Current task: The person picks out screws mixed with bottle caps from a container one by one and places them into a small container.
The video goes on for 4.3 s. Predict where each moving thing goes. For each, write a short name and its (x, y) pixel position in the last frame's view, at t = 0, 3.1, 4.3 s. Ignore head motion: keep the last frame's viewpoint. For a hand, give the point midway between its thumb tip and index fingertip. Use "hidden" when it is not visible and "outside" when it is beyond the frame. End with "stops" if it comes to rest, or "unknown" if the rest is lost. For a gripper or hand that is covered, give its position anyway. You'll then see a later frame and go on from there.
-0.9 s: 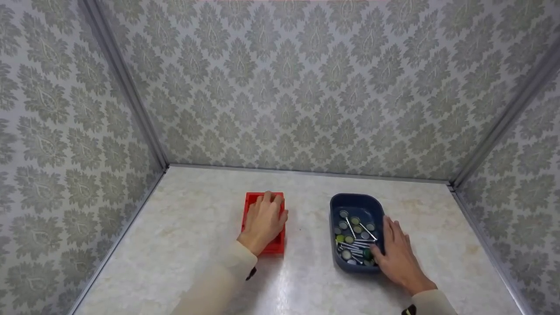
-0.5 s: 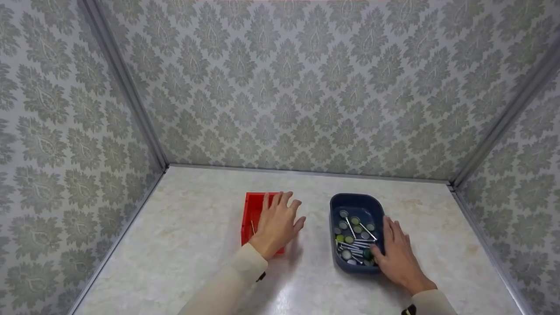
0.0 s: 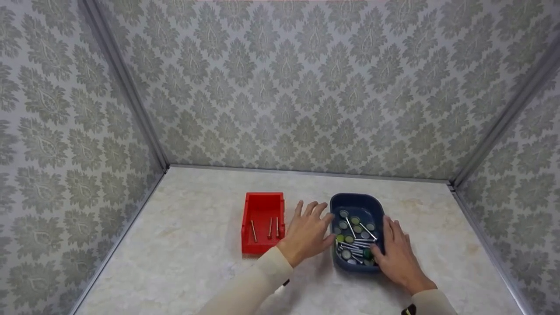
left hand: (329, 222) (354, 237) (355, 227)

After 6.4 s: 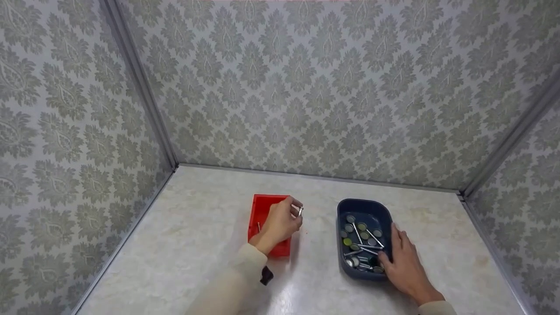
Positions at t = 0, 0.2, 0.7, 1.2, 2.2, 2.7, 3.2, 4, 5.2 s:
silver screw: (300, 211) (292, 208) (279, 207) (277, 216) (276, 226) hidden hidden (276, 228) (276, 228)
left hand: (298, 210) (290, 207) (275, 207) (273, 214) (271, 211) (287, 204) (314, 210) (344, 222) (363, 233)

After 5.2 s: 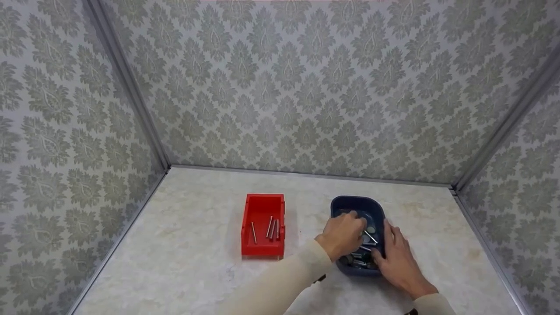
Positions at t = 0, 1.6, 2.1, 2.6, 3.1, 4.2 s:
silver screw: hidden hidden hidden hidden (359, 226) (332, 210)

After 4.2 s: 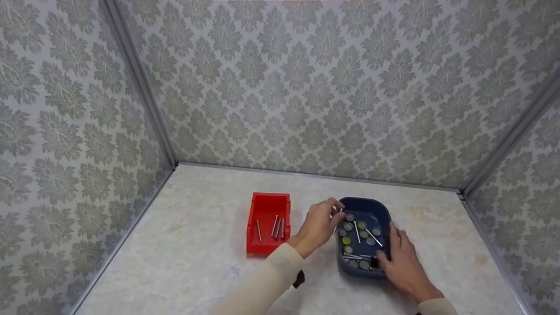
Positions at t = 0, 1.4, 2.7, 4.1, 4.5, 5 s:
silver screw: (338, 211) (279, 206) hidden hidden hidden hidden
left hand: (339, 209) (277, 203) (271, 216) (280, 205) (292, 208) (313, 215)

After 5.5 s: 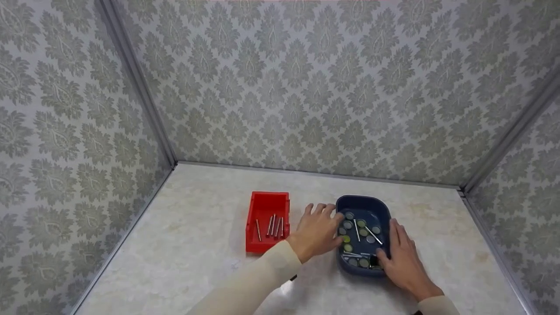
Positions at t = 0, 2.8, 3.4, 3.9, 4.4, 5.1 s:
silver screw: hidden hidden hidden hidden (361, 230) (332, 218)

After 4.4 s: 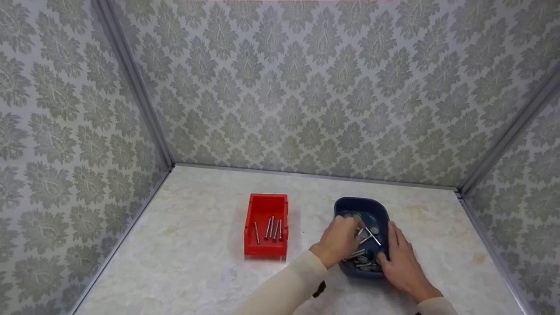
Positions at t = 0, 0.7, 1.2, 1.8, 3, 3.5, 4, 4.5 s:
silver screw: (360, 232) (331, 220) (296, 210) (276, 205) hidden hidden hidden hidden
left hand: (357, 228) (328, 217) (297, 207) (273, 203) (264, 210) (266, 211) (268, 211) (283, 209)

